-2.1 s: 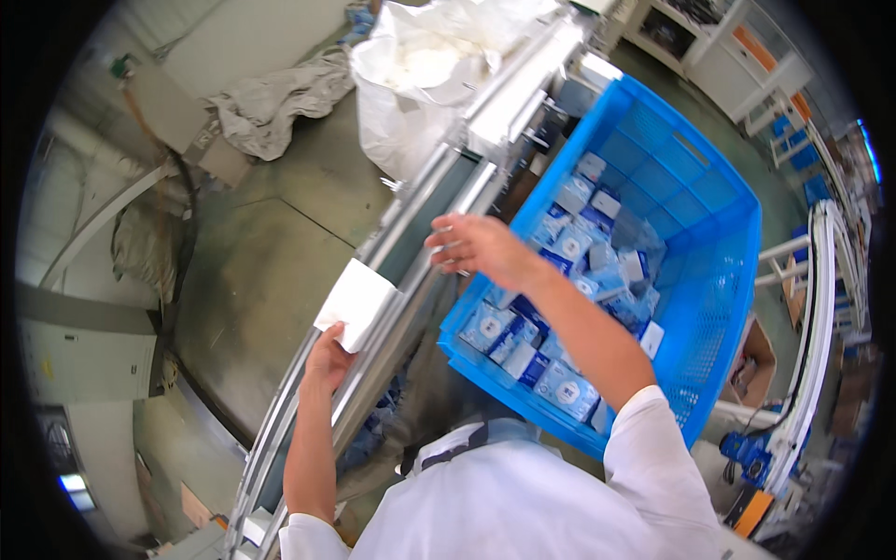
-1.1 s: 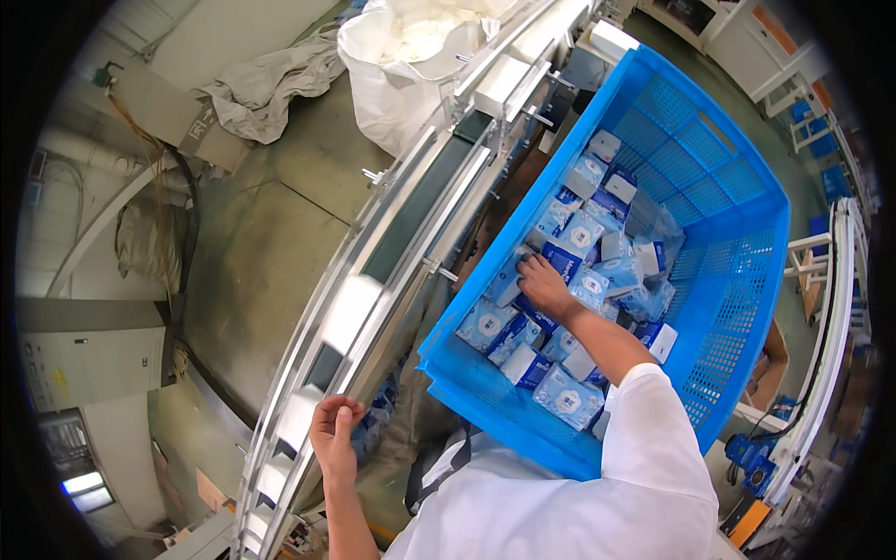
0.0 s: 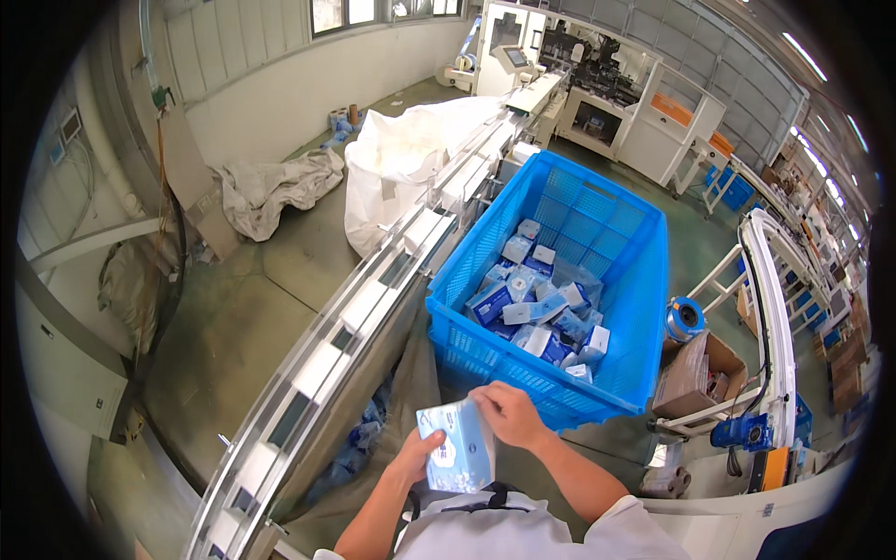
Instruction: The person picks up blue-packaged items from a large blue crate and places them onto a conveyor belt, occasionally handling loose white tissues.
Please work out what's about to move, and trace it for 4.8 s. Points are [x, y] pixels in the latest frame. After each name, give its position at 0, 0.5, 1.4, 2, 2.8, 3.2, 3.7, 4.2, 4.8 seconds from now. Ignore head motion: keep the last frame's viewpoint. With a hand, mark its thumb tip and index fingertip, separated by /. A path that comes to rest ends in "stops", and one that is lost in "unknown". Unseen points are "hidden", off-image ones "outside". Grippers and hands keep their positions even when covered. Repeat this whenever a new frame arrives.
white tissue stack (blue tissue pack): [456, 445] [512, 489] [515, 496] [506, 509] [402, 451] [462, 464] [489, 449] [468, 432] [503, 491]
blue plastic wrapper: [456, 445] [524, 500] [506, 466] [441, 478] [353, 462] [363, 448] [375, 431] hidden hidden
left hand: [441, 433]/[453, 421] [509, 516]/[508, 472] [509, 504]/[488, 492] [495, 536]/[456, 489] [377, 453]/[362, 444] [391, 432]/[381, 431] [392, 438]/[387, 438] [477, 476]/[458, 458] [472, 511]/[453, 474]
right hand: [480, 402]/[474, 392] [522, 456]/[517, 460] [503, 431]/[506, 435] [486, 419]/[458, 443] [425, 457]/[437, 408] [460, 442]/[482, 406] [494, 427]/[492, 403] [488, 456]/[504, 415] [537, 410]/[512, 400]

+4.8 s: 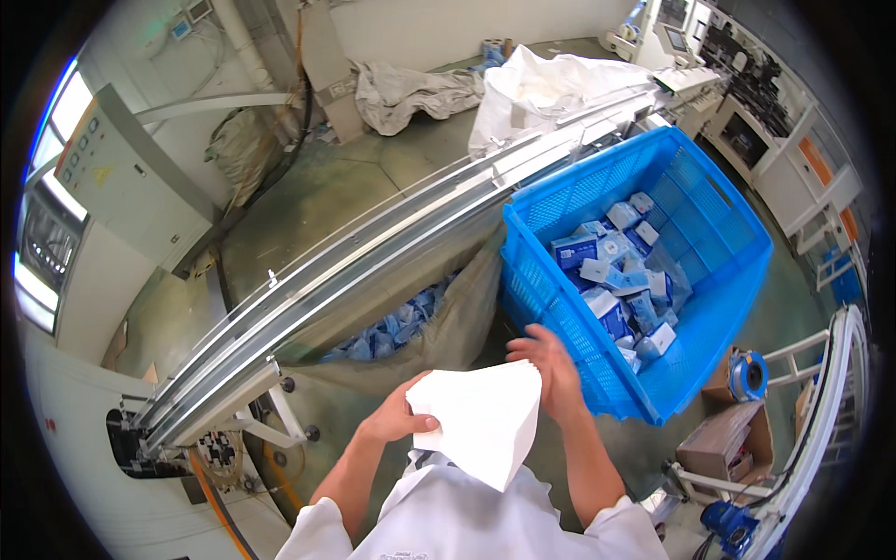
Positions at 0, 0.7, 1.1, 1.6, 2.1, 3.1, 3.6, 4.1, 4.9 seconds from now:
white tissue stack (blue tissue pack): [479, 417] [485, 345] [479, 388] [436, 365] [474, 392] [436, 433] [455, 406] [365, 355] [275, 359]
left hand: [436, 417]/[444, 376] [351, 296]/[376, 291] [366, 306]/[382, 304] [371, 265]/[412, 276] [438, 402]/[437, 346] [451, 429]/[450, 384] [440, 416]/[460, 378] [319, 358]/[326, 335] [204, 345]/[234, 341]
right hand: [555, 349]/[538, 330] [455, 332]/[495, 275] [428, 326]/[476, 270] [429, 352]/[464, 282] [495, 400]/[522, 349] [597, 399]/[583, 387] [534, 345]/[492, 346] [352, 388]/[389, 326] [239, 346]/[257, 308]

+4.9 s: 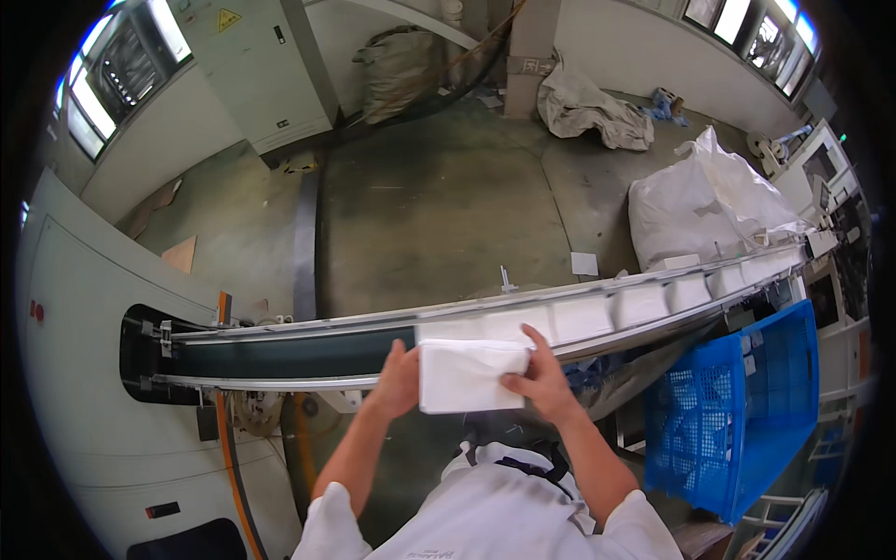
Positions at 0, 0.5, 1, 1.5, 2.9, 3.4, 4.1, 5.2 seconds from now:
white tissue stack (blue tissue pack): [473, 375] [432, 334] [576, 308] hidden hidden hidden hidden hidden
white tissue stack (blue tissue pack): hidden hidden hidden [763, 407] [688, 387] [668, 478] [662, 521] [569, 483]
blue plastic wrapper: hidden hidden hidden [763, 407] [688, 387] [668, 478] [662, 521] [562, 486]
left hand: [400, 341]/[444, 345] [392, 337]/[395, 339] [536, 333]/[518, 326] [752, 383]/[749, 374] [665, 364]/[672, 369] [658, 455]/[665, 461] [646, 517]/[641, 506] [546, 488]/[560, 481]
right hand: [501, 382]/[518, 330] [570, 357]/[572, 326] [738, 419]/[743, 404] [765, 424]/[774, 406] [712, 418]/[725, 403] [683, 495]/[690, 485] [718, 490]/[708, 492] [616, 372]/[605, 380]

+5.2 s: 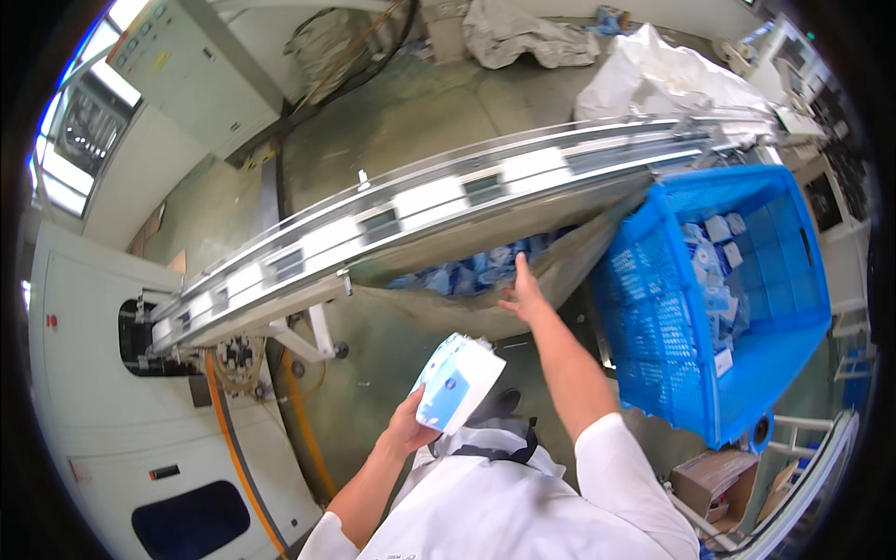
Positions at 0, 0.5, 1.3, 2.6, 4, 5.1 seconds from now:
white tissue stack (blue tissue pack): [456, 382] [456, 275] [496, 342] [571, 298] [544, 455] [476, 239]
blue plastic wrapper: [448, 385] [454, 285] [468, 335] [486, 272] hidden hidden
left hand: [422, 385]/[449, 380] [434, 292]/[454, 288] [477, 346]/[487, 336] [492, 297]/[489, 290] [508, 474]/[518, 425] [471, 194]/[509, 208]
right hand: [516, 257]/[518, 273] [481, 291]/[489, 300] [566, 338]/[550, 332] [596, 324]/[583, 311] [549, 484]/[584, 430] [541, 276]/[584, 203]

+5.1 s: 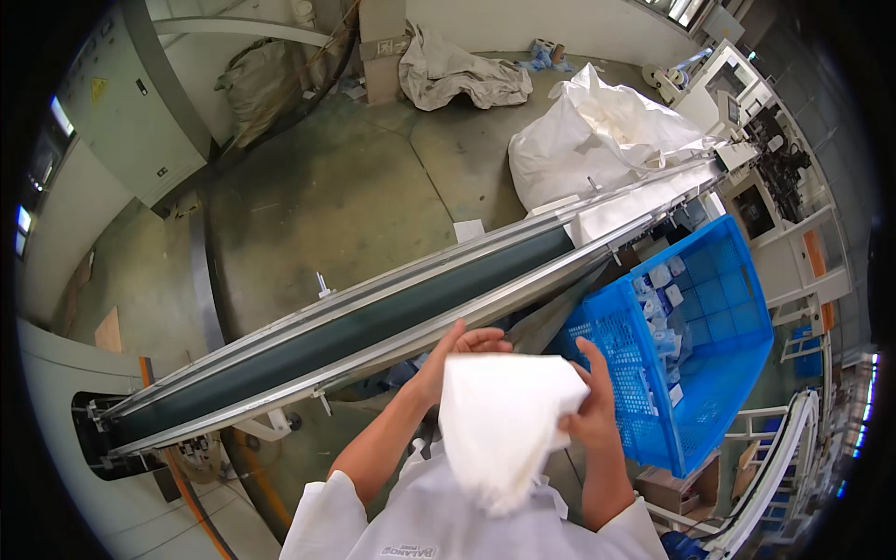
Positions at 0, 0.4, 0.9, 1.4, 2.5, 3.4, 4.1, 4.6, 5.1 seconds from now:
white tissue stack (blue tissue pack): [507, 420] [515, 343] [539, 293] [623, 245] [527, 263] hidden hidden hidden hidden
white tissue stack (blue tissue pack): hidden hidden hidden hidden [555, 341] [538, 340] [538, 418] [574, 425] [544, 423]
blue plastic wrapper: hidden hidden hidden hidden [555, 341] [533, 346] [537, 429] [568, 424] [537, 433]
left hand: [459, 322]/[496, 333] [484, 364]/[475, 323] [510, 258]/[509, 248] [614, 212]/[598, 204] [552, 297]/[543, 295] [503, 328]/[522, 323] [517, 406]/[514, 386] [559, 401]/[541, 399] [522, 406]/[527, 393]
right hand: [553, 425]/[581, 344] [558, 361]/[576, 310] [608, 229]/[586, 227] [650, 204]/[623, 205] [560, 328]/[559, 322] [589, 373]/[583, 345] [565, 422]/[562, 430] [577, 448]/[578, 453] [615, 415]/[608, 415]

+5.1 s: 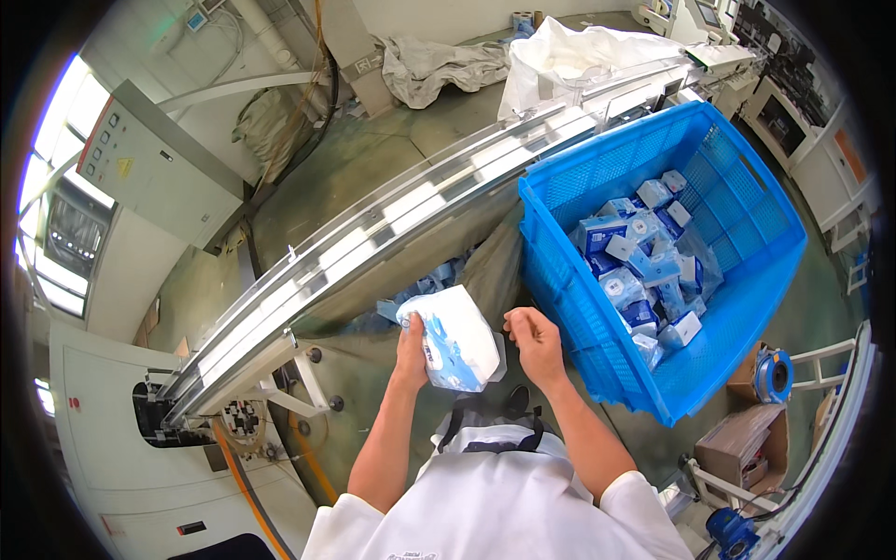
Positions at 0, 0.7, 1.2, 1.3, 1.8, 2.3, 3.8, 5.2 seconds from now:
white tissue stack (blue tissue pack): [452, 339] [459, 376] [430, 363] [427, 363] [392, 323] [398, 351] [427, 367] [476, 364]
blue plastic wrapper: [445, 350] [459, 379] [432, 376] [430, 375] [374, 341] [385, 357] [479, 341] [426, 322]
left hand: [409, 313]/[433, 309] [439, 353]/[444, 349] [390, 351]/[410, 339] [386, 354]/[402, 336] [422, 321]/[394, 301] [391, 345]/[398, 324] [433, 388]/[430, 364] [445, 311]/[438, 307]
right hand: [511, 320]/[507, 322] [487, 350]/[486, 325] [486, 367]/[484, 376] [484, 366]/[483, 377] [471, 391]/[471, 395] [460, 301]/[458, 290] [481, 333]/[485, 338] [474, 373]/[494, 357]

